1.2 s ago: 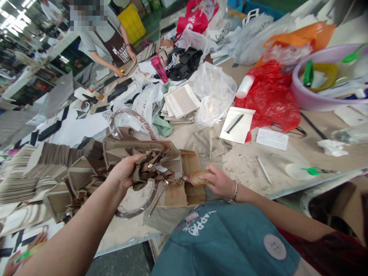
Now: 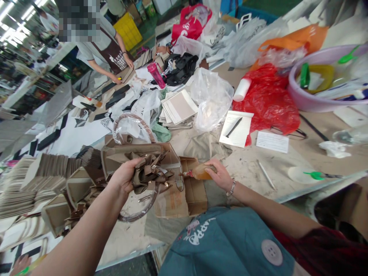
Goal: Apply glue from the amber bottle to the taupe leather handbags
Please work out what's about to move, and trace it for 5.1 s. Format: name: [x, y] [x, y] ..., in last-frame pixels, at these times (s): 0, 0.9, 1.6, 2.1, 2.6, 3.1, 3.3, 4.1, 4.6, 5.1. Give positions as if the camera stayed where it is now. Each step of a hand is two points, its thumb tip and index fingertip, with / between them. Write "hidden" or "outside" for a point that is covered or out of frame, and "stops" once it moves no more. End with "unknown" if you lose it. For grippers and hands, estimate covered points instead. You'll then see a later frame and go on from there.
amber glue bottle: [201, 172] [201, 152] [201, 146] [201, 147] [200, 146] [201, 154] [201, 156] [199, 157] [199, 160] [199, 163]
right hand: [206, 168]/[205, 165] [209, 150]/[208, 145] [207, 144]/[207, 141] [208, 145]/[207, 142] [207, 143]/[206, 139] [205, 151]/[204, 148] [205, 152]/[205, 149] [203, 154]/[202, 151] [203, 158]/[201, 156] [203, 159]/[202, 156]

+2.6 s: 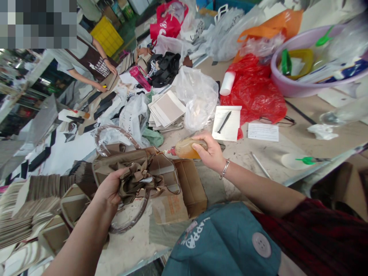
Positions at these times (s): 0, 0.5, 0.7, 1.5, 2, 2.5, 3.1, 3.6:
amber glue bottle: [189, 149] [192, 156] [192, 158] [191, 159] [192, 162] [192, 164] [193, 166] [195, 166]
right hand: [194, 145]/[194, 141] [195, 153]/[194, 149] [195, 154]/[195, 151] [194, 155]/[194, 153] [195, 160]/[193, 157] [196, 160]/[194, 158] stops

